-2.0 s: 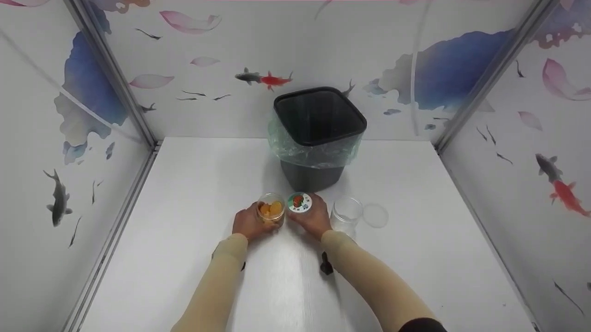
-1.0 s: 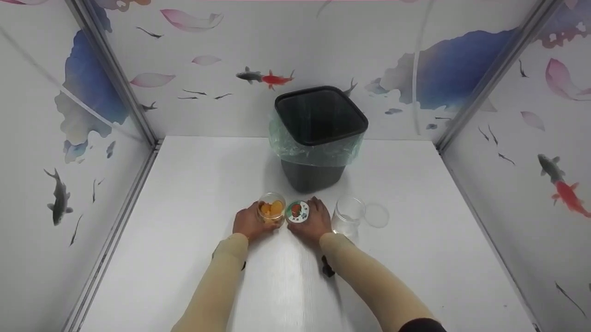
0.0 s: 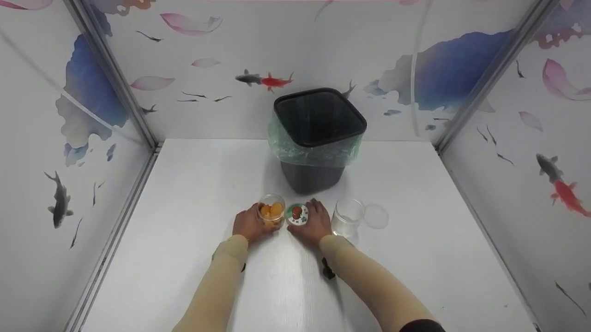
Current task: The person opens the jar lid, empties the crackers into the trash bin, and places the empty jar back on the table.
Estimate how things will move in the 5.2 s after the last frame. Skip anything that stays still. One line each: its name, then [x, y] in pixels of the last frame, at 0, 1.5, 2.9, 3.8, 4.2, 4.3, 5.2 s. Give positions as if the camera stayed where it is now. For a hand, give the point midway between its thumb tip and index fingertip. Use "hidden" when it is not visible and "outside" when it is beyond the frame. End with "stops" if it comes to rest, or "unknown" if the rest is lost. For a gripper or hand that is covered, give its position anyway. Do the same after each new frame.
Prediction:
clear plastic jar: [271, 211] [272, 210] [271, 211] [267, 208] [244, 169] [241, 156] [276, 117]
round golden crackers: [271, 211] [271, 211] [271, 211] [267, 208] [244, 170] [241, 158] [273, 119]
left hand: [276, 216] [276, 216] [276, 216] [271, 212] [251, 175] [248, 162] [275, 119]
right hand: [303, 215] [337, 165] unknown

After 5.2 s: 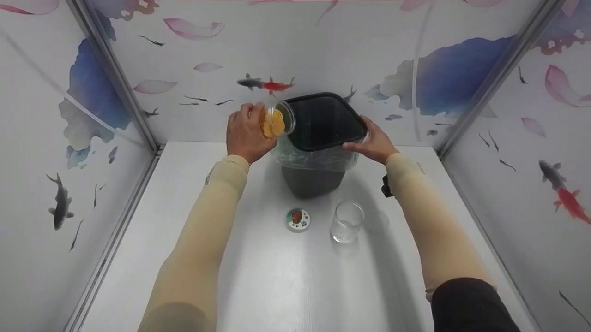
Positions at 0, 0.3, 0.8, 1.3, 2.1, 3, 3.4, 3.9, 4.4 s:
clear plastic jar: [276, 121] [283, 121] [288, 121] [292, 122] [296, 119] [299, 120] [303, 122] [306, 123] [308, 124]
round golden crackers: [273, 124] [279, 122] [285, 123] [290, 121] [300, 133] [295, 131] hidden hidden hidden
left hand: [275, 123] [282, 121] [289, 118] [291, 117] [292, 117] [296, 116] [303, 119] stops

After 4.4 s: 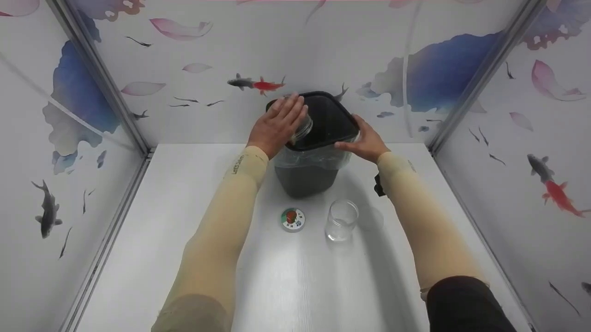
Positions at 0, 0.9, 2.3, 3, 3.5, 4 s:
clear plastic jar: [299, 124] [269, 118] [262, 204] [262, 211] stops
left hand: [297, 119] [264, 120] [267, 209] [266, 215] stops

